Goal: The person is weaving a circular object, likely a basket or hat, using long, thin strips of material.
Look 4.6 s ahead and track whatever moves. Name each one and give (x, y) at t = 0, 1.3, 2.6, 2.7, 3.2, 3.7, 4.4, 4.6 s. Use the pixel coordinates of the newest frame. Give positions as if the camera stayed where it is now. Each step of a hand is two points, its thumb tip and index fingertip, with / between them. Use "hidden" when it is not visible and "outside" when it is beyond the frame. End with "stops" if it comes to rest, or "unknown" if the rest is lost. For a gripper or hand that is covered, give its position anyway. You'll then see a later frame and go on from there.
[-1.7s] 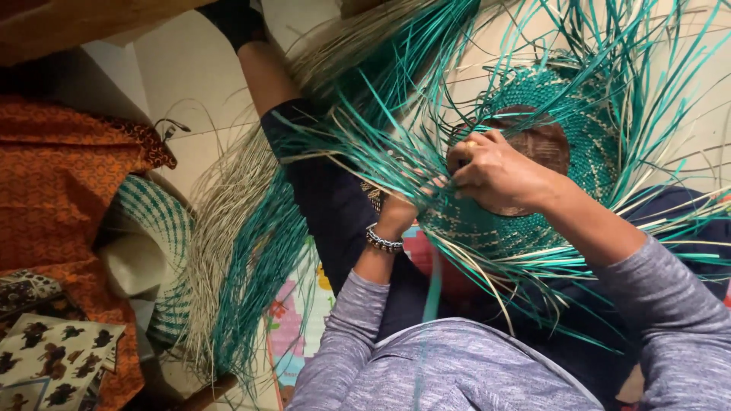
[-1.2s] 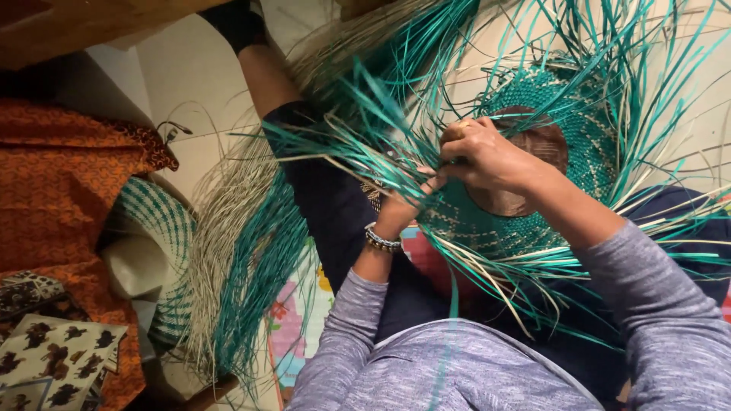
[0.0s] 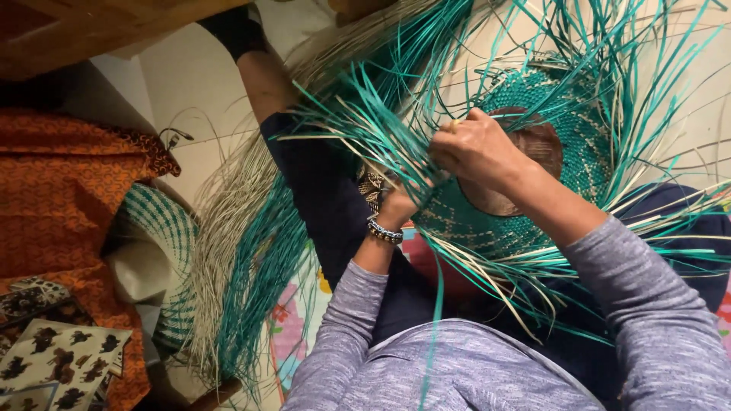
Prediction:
left hand: (450, 182)/(440, 176) (441, 179)/(434, 178) (447, 171)/(439, 168) (444, 171)/(434, 173) (445, 169)/(440, 163) (440, 172)/(435, 161) (457, 169)/(444, 160) (457, 167)/(443, 156)
right hand: (431, 156)/(443, 155) (425, 128)/(432, 136) (504, 146)/(491, 161) (464, 174)/(464, 168) (468, 161)/(466, 160) (453, 149)/(454, 154) unknown

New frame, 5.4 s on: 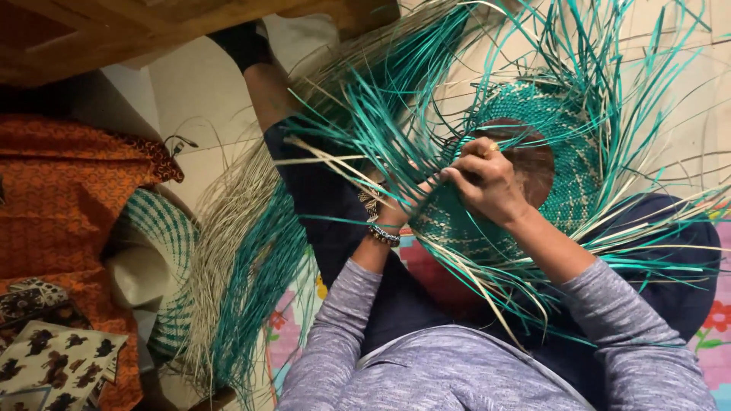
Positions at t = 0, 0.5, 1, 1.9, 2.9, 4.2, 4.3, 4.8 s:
left hand: (440, 177)/(434, 170) (439, 181)/(429, 182) (446, 175)/(433, 173) (367, 173)/(376, 167) (421, 210)/(421, 229) (412, 217)/(415, 225) (413, 223)/(416, 229) (417, 221)/(416, 231)
right hand: (447, 170)/(447, 167) (440, 177)/(439, 170) (424, 200)/(425, 191) (452, 325)/(455, 323) (461, 184)/(472, 182) (402, 263)/(393, 251) (398, 286)/(382, 270) (477, 210)/(496, 210)

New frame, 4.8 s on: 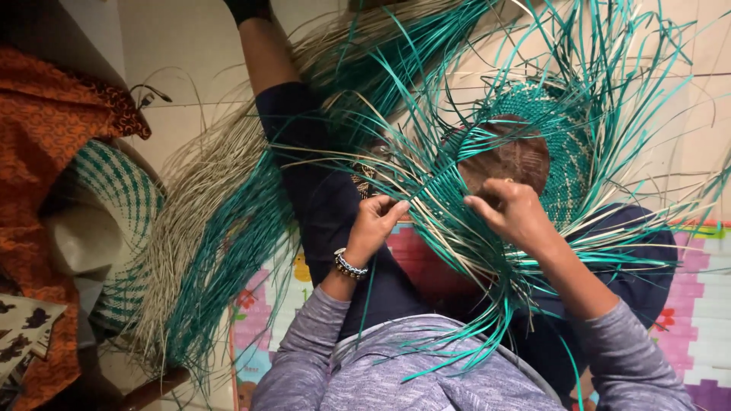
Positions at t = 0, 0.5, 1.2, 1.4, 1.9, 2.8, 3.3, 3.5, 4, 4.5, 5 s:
right hand: (468, 201)/(485, 202) (449, 146)/(456, 158) (461, 167)/(452, 161) (451, 174)/(448, 169) (449, 172)/(455, 165) (448, 174)/(452, 166) (440, 166)/(449, 163) (447, 170)/(447, 164) (462, 199)/(447, 160) (459, 195)/(443, 171) (388, 170)/(377, 171)

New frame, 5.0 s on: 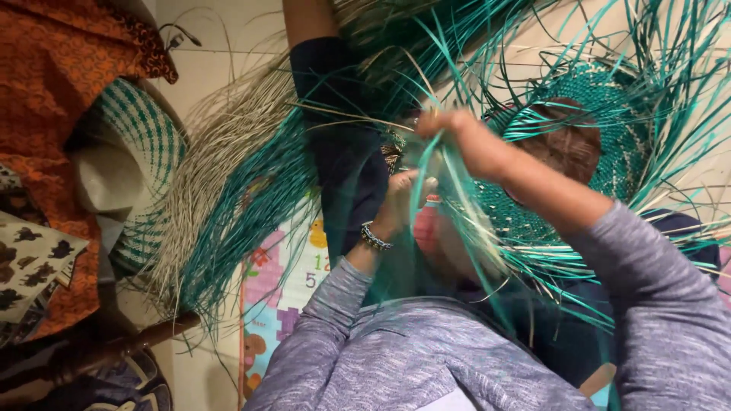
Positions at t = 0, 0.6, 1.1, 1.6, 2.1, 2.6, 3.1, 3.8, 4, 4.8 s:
left hand: (431, 180)/(430, 191) (434, 181)/(437, 185) (438, 185)/(443, 180) (437, 184)/(438, 181) (430, 174)/(441, 177) (436, 186)/(440, 179) (441, 190)/(435, 190) (444, 169)/(443, 180) (444, 170)/(445, 188) (441, 190)/(434, 187)
right hand: (428, 144)/(415, 144) (427, 177)/(455, 163) (436, 191)/(463, 176) (426, 176)/(457, 164) (433, 179)/(438, 161) (447, 178)/(459, 167) (460, 185)/(473, 177) (450, 174)/(464, 161) (462, 186)/(464, 179) (461, 172)/(471, 159)

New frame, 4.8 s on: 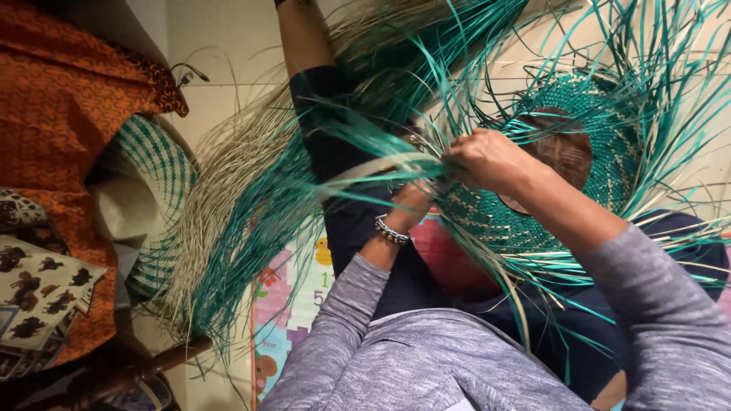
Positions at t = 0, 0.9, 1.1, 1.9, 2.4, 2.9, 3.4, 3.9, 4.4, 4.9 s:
left hand: (441, 199)/(435, 197) (427, 189)/(431, 189) (435, 185)/(440, 183) (445, 185)/(456, 177) (434, 180)/(440, 177) (440, 177)/(444, 168) (438, 179)/(443, 172) (455, 173)/(465, 172) (450, 172)/(451, 171) (452, 169)/(447, 168)
right hand: (456, 181)/(464, 168) (455, 181)/(469, 169) (464, 185)/(469, 176) (456, 165)/(472, 154) (464, 175)/(475, 166) (469, 181)/(475, 174) (471, 184)/(484, 176) (453, 142)/(460, 134) (465, 175)/(479, 168) (462, 144)/(470, 141)

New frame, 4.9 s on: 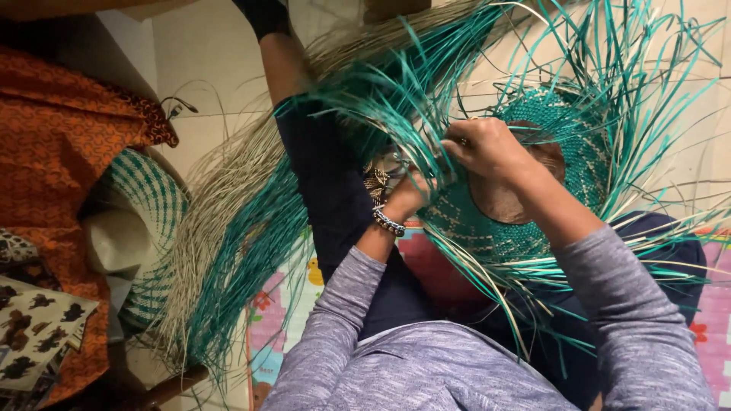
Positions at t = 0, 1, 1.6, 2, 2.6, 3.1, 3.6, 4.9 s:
left hand: (440, 178)/(436, 178) (432, 179)/(433, 173) (438, 169)/(428, 164) (440, 162)/(430, 157) (438, 160)/(429, 155) (437, 163)/(429, 159) (443, 171)/(436, 166) (453, 160)/(449, 156)
right hand: (446, 153)/(453, 149) (439, 130)/(446, 125) (463, 181)/(467, 177) (427, 117)/(436, 115) (474, 192)/(470, 192) (479, 192)/(461, 183) (467, 172)/(466, 166) (478, 158)/(476, 157)

